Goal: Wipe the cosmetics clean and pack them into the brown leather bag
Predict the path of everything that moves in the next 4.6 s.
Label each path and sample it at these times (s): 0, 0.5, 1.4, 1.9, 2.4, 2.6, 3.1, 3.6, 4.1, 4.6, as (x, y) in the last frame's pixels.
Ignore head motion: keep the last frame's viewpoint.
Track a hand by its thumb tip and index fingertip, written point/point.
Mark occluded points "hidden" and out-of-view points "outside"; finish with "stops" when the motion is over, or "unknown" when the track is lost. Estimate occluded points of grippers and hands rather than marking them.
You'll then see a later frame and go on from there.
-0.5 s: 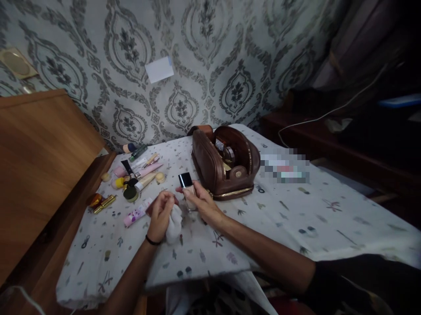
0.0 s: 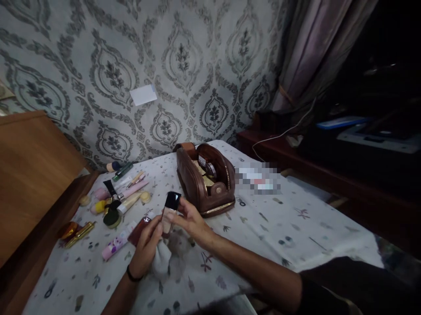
beige foundation bottle with black cap: (170, 210) (195, 196) (214, 175) (222, 167) (221, 173) (221, 173) (219, 172) (216, 169) hidden hidden
white wet wipe: (162, 257) (175, 230) hidden hidden hidden hidden hidden hidden hidden hidden
left hand: (161, 223)/(165, 214) (174, 196)/(185, 198) (206, 198)/(218, 180) (204, 200)/(216, 188) (203, 202)/(215, 188) (203, 203)/(215, 188) (201, 203)/(215, 187) (196, 205)/(214, 187) (202, 202)/(214, 186) (181, 213)/(186, 206)
right hand: (167, 215)/(168, 204) (192, 202)/(195, 191) unknown

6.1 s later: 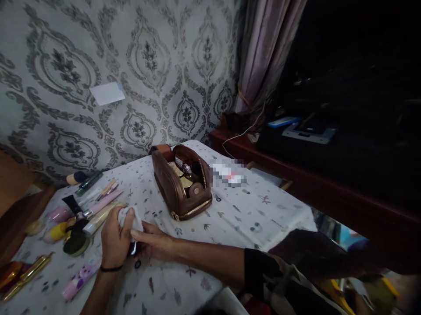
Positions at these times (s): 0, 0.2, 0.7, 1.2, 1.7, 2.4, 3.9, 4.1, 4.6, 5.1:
white wet wipe: (130, 220) (123, 226) (119, 225) (131, 219) (135, 220) (127, 221) (122, 220) (119, 220) (114, 219) hidden
dark red bottle with white cap: (134, 243) (129, 247) (134, 233) (144, 219) (143, 215) (139, 222) (137, 220) (137, 221) (133, 225) (129, 228)
left hand: (131, 210)/(128, 209) (120, 214)/(122, 211) (120, 214)/(118, 210) (133, 217)/(125, 203) (146, 220)/(126, 202) (136, 215)/(133, 209) (128, 212)/(127, 208) (128, 211)/(125, 208) (122, 211)/(126, 212) unknown
right hand: (134, 233)/(125, 227) (133, 228)/(122, 233) (134, 224)/(127, 225) (142, 213)/(135, 212) (142, 207)/(139, 207) (142, 215)/(132, 214) (141, 216)/(140, 209) (144, 206)/(143, 214) (139, 215)/(138, 213) (137, 219)/(138, 211)

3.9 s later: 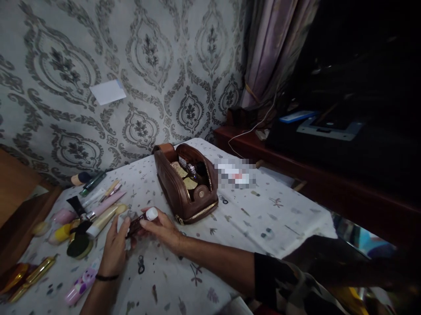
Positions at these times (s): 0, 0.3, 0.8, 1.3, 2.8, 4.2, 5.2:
white wet wipe: (123, 224) (120, 224) (115, 223) hidden (118, 223) (123, 246) (120, 262)
dark red bottle with white cap: (139, 224) (138, 224) (134, 228) (130, 231) (131, 232) (131, 240) (126, 246)
right hand: (141, 222)/(142, 212) (145, 211)/(145, 218) (140, 220)/(140, 217) (138, 224)/(140, 215) (135, 235)/(142, 229) (135, 239)/(139, 231) (132, 242)/(138, 234)

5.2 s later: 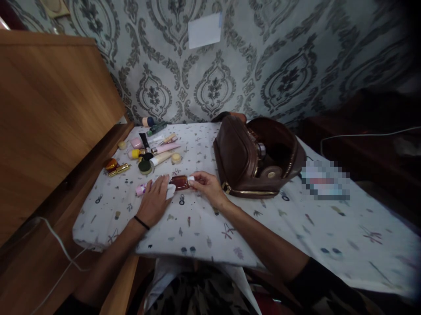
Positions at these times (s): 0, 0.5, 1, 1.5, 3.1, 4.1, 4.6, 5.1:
white wet wipe: (170, 191) (181, 193) (176, 187) (171, 192) (174, 185) (176, 192) (194, 188) (218, 183)
dark red bottle with white cap: (181, 182) (184, 183) (182, 186) (179, 186) (187, 186) (182, 189) (187, 185) (240, 180)
left hand: (170, 194)/(169, 178) (181, 196)/(182, 177) (180, 197)/(182, 183) (175, 189)/(175, 186) (174, 172)/(181, 172) (180, 169)/(182, 172) unknown
right hand: (188, 182)/(190, 179) (186, 184)/(189, 181) (184, 191)/(184, 186) (183, 186)/(184, 185) (184, 188)/(186, 187) (181, 192)/(181, 185) (185, 184)/(187, 176) (244, 176)/(243, 158)

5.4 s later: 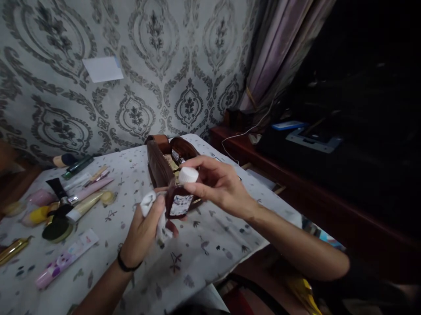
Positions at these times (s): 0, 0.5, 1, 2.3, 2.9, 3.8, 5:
white wet wipe: (153, 210) (190, 203) (195, 218) (191, 218) (191, 217) (191, 218) (186, 217)
dark red bottle with white cap: (181, 197) (195, 154) (189, 174) hidden (195, 178) (190, 177) hidden
left hand: (163, 193)/(169, 188) (194, 204)/(194, 186) (192, 218)/(199, 192) (187, 228)/(197, 191) (184, 228)/(196, 193) (185, 223)/(192, 191) (184, 224)/(193, 192)
right hand: (184, 187)/(182, 170) (201, 143)/(204, 135) (189, 172)/(186, 167) unknown

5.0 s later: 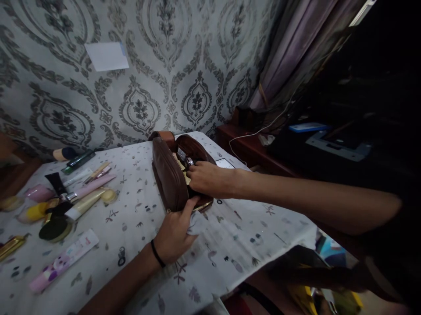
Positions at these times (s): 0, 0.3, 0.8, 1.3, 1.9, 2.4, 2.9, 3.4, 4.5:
white wet wipe: (193, 224) (195, 223) (195, 223) (194, 222) (195, 223) (196, 223) (197, 222) (197, 222) (169, 235)
left hand: (191, 232)/(201, 197) (190, 231)/(199, 195) (191, 231)/(199, 196) (191, 230)/(200, 197) (191, 232)/(199, 196) (191, 232)/(201, 198) (189, 227)/(200, 202) (191, 227)/(198, 199) (173, 239)/(173, 204)
right hand: (194, 188)/(197, 188) (198, 187)/(200, 188) (201, 181)/(199, 180) (199, 181)/(196, 179) (205, 178)/(202, 186) (209, 197)/(208, 200) (206, 192)/(209, 199) (207, 194)/(207, 200) (199, 236)/(177, 227)

